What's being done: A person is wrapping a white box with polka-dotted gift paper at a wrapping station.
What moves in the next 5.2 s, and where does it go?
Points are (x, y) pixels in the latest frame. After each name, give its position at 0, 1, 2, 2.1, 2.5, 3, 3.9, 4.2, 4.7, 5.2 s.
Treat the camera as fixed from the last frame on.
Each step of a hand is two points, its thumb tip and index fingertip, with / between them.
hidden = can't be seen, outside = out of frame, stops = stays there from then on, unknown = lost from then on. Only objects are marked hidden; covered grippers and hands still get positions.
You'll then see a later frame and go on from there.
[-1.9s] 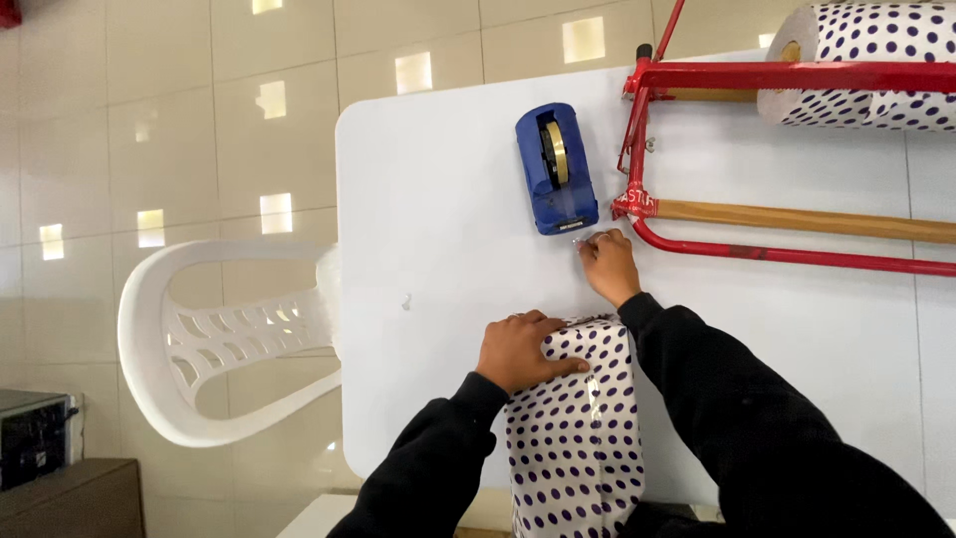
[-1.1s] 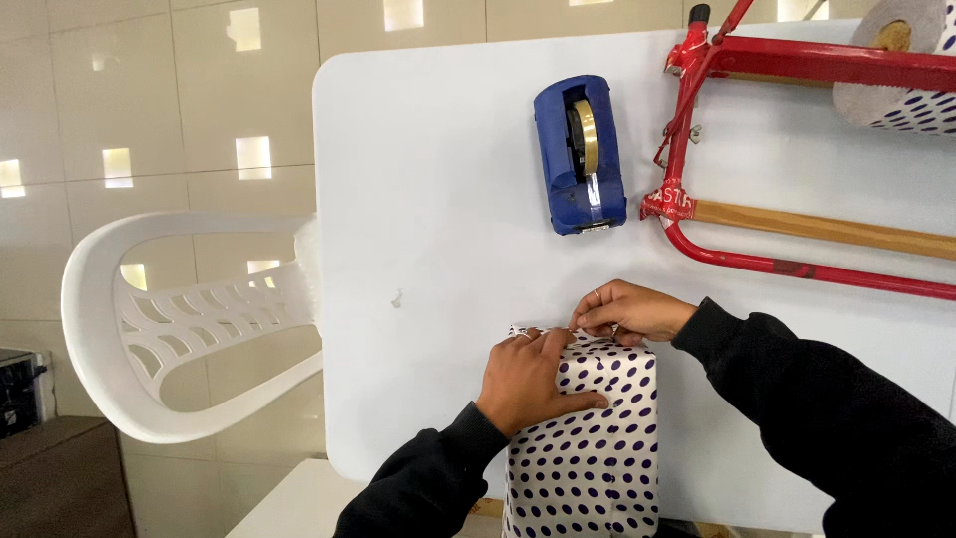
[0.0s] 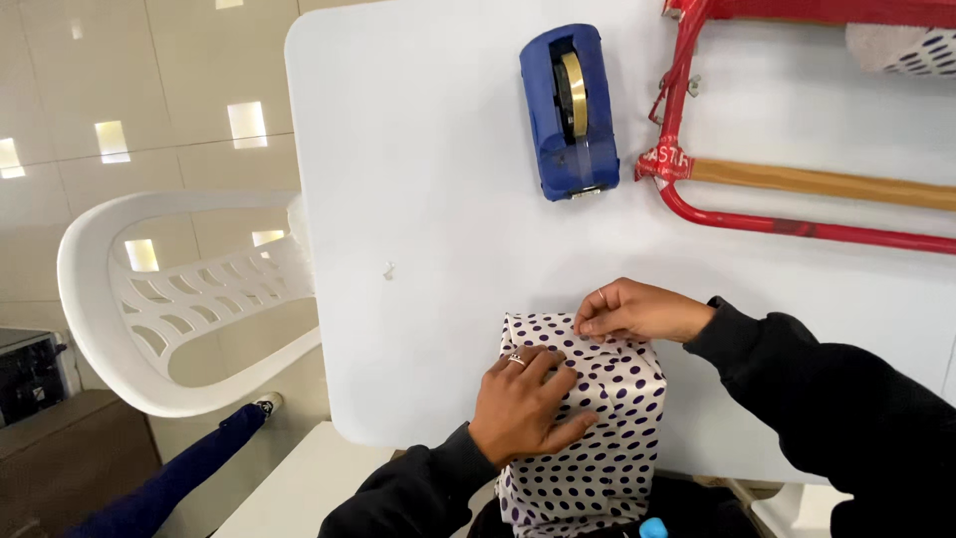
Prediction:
box wrapped in polka-dot paper: (581, 418) (581, 447) (582, 475) (574, 469) (578, 456) (577, 443) (616, 481) (627, 515) (621, 473) (610, 476)
left hand: (597, 411)/(567, 384) (578, 417)/(566, 408) (570, 441)/(556, 384) (574, 477)/(558, 418) outside/(525, 514) (512, 451)/(496, 430) (486, 534)/(496, 534) outside outside/(513, 456) (550, 533)/(558, 468)
right hand: (580, 329)/(576, 339) (567, 373)/(576, 372) (645, 468)/(641, 408) (645, 481)/(630, 446) (680, 494)/(652, 503) (645, 433)/(641, 419) (701, 518)/(719, 443) outside outside/(769, 488) outside/(670, 487)

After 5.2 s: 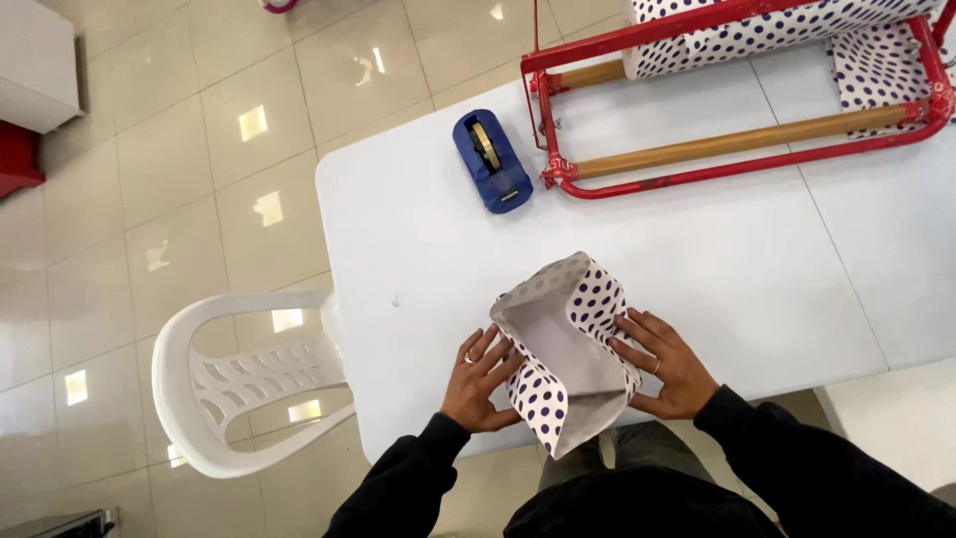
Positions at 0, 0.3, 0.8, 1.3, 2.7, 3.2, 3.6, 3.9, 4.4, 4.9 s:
left hand: (535, 415)/(525, 354) (521, 438)/(519, 357) (533, 436)/(527, 352) (548, 422)/(526, 340) (558, 437)/(560, 350) (558, 422)/(565, 356) (557, 425)/(566, 360) (558, 430)/(567, 364) (559, 431)/(567, 362) (552, 423)/(564, 361)
right hand: (618, 401)/(607, 340) (635, 326)/(613, 306) (546, 340)/(530, 352) (645, 379)/(632, 327) (593, 446)/(570, 362) (567, 410)/(558, 380) (555, 309)/(531, 265) (556, 276)/(557, 275) (549, 291)/(542, 296) (547, 272)/(543, 281)

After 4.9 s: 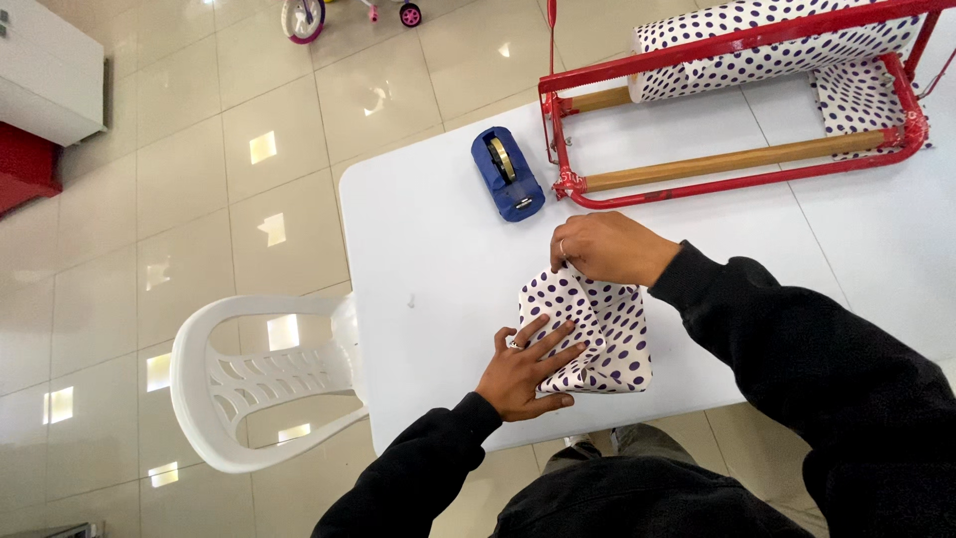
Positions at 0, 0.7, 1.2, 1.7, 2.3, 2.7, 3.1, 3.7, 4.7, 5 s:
left hand: (573, 403)/(583, 347) (575, 353)/(560, 355) (580, 348)/(564, 340) (577, 344)/(560, 336) (568, 337)/(559, 308) (612, 406)/(589, 359) (619, 406)/(590, 353) (586, 384)/(581, 352) (593, 388)/(591, 365) (595, 388)/(591, 369)
right hand: (570, 259)/(566, 268) (592, 345)/(594, 318) (602, 350)/(599, 328) (640, 371)/(639, 351) (583, 389)/(572, 340) (612, 336)/(589, 304) (573, 273)/(571, 266) (593, 341)/(566, 338) (633, 313)/(621, 305) (623, 350)/(608, 305)

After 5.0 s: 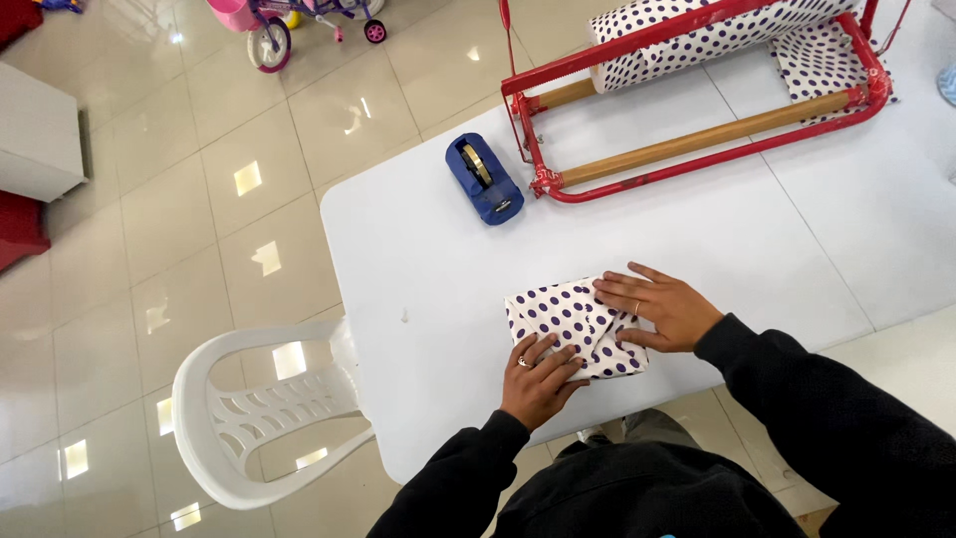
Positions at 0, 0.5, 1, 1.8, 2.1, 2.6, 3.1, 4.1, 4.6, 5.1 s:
box wrapped in polka-dot paper: (575, 329) (526, 317) (463, 286) (462, 284) (461, 284) (461, 281) (464, 281) (464, 288) stops
piece of clear tape: hidden hidden hidden (501, 202) (508, 216) (523, 228) (503, 221) (496, 293) (503, 300) hidden
left hand: (588, 379)/(581, 360) (563, 356)/(547, 347) (507, 302)/(492, 303) (507, 302)/(489, 302) (505, 301)/(489, 302) (504, 298)/(489, 297) (509, 311)/(492, 294) (513, 323)/(483, 293) (520, 326)/(483, 293) (420, 338)/(425, 346)
right hand: (610, 338)/(590, 295) (555, 302)/(530, 259) (513, 190)/(511, 192) (506, 203)/(515, 203) (510, 215)/(515, 220) (520, 230)/(528, 237) (512, 225)/(509, 224) (490, 292)/(514, 296) (502, 293)/(529, 307) (497, 208)/(498, 228)

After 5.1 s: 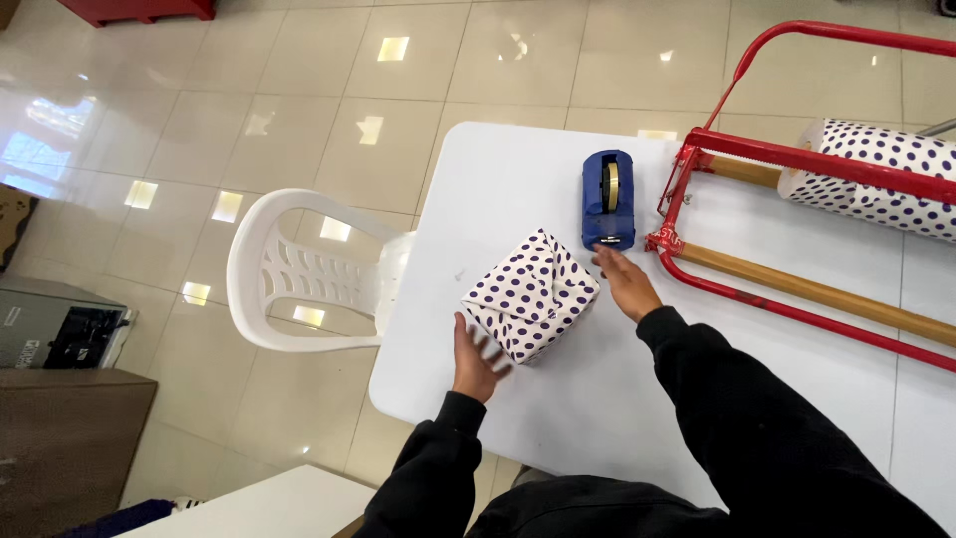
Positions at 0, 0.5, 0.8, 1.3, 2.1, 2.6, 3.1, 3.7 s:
box wrapped in polka-dot paper: (530, 296) (572, 322) (578, 366) (579, 373) (531, 393) (500, 336) (479, 324) (449, 247)
left hand: (466, 313)/(464, 317) (479, 347)/(513, 338) (517, 386)/(521, 375) (500, 357)/(519, 351) (443, 399)/(467, 411) (416, 351)/(433, 325) (423, 308)/(425, 298) (406, 233)/(408, 231)
right hand: (606, 244)/(593, 258) (649, 328)/(627, 335) (645, 384)/(642, 392) (656, 355)/(632, 332) (626, 354)/(625, 350) (581, 322)/(565, 325) (538, 331)/(545, 322) (480, 252)/(504, 241)

